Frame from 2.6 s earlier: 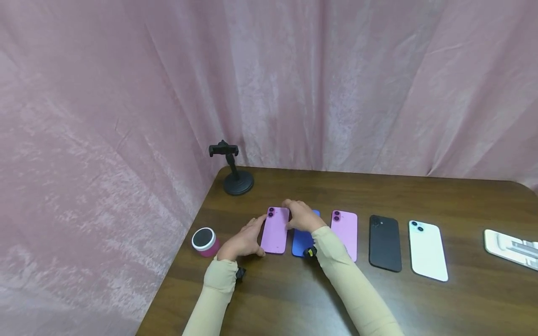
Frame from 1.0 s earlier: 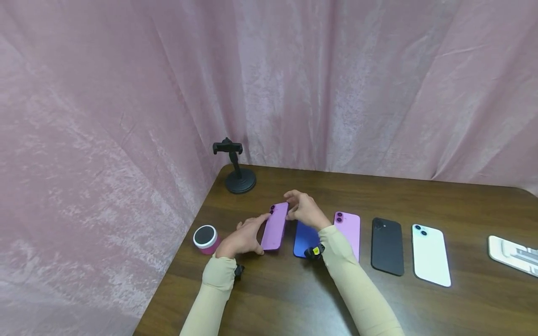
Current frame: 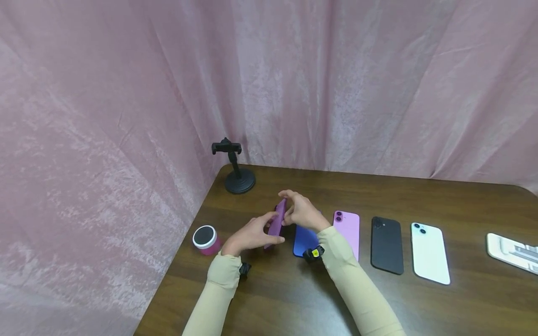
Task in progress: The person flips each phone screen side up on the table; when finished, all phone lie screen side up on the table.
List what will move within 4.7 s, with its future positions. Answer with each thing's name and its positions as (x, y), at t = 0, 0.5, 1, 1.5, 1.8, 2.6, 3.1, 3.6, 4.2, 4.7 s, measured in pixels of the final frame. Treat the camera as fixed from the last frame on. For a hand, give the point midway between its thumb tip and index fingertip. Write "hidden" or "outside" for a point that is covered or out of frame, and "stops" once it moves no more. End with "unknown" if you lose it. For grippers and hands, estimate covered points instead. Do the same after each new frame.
left hand: (278, 225) (275, 222) (272, 222) (269, 223) (266, 222) (261, 225) (262, 228) (262, 229) (267, 213) (287, 214)
right hand: (278, 209) (276, 205) (273, 207) (272, 209) (272, 212) (273, 218) (274, 219) (273, 220) (281, 208) (300, 203)

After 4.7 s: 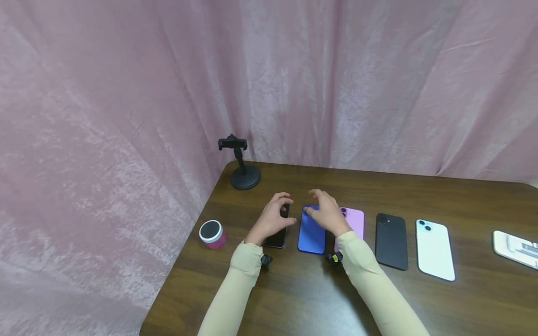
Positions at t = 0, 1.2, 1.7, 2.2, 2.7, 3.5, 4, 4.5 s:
left hand: (292, 210) (307, 235) (306, 236) (306, 234) (307, 235) (308, 233) (312, 232) (311, 226)
right hand: (305, 200) (313, 208) (313, 213) (314, 212) (314, 208) (316, 205) (314, 203) (310, 203)

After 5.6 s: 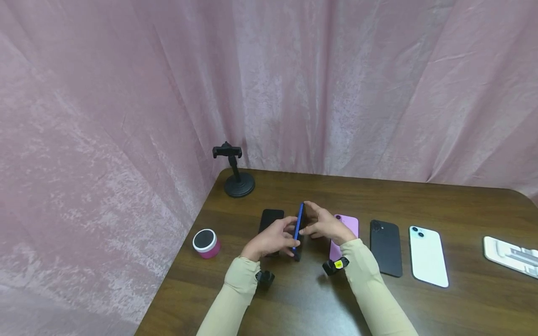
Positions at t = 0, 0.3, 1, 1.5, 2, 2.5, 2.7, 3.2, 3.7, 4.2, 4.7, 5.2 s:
left hand: (297, 230) (296, 230) (292, 232) (291, 234) (293, 237) (295, 236) (293, 233) (295, 231) (310, 222) (328, 230) (335, 241) (335, 245)
right hand: (299, 216) (299, 219) (301, 224) (306, 230) (310, 231) (309, 231) (310, 231) (310, 228) (323, 213) (340, 211) (344, 216) (344, 218)

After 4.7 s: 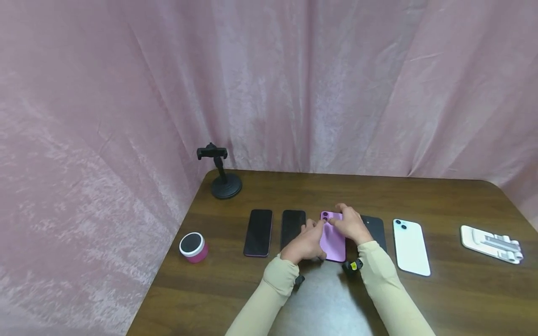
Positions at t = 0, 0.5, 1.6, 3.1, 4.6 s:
pink phone: (333, 236) (333, 236) (335, 237) (321, 226) (329, 232)
right hand: (331, 213) (331, 215) (335, 214) (318, 218) (330, 227)

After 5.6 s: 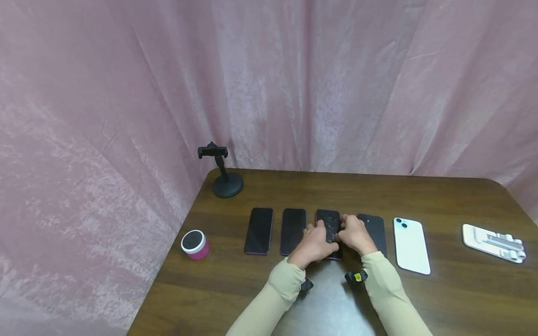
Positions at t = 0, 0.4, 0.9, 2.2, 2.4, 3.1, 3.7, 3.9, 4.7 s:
left hand: (326, 234) (326, 233) (330, 228) (362, 244) (364, 246) stops
right hand: (335, 229) (335, 228) (335, 215) (366, 216) (369, 220) (369, 222) (370, 217) (372, 217) (372, 212)

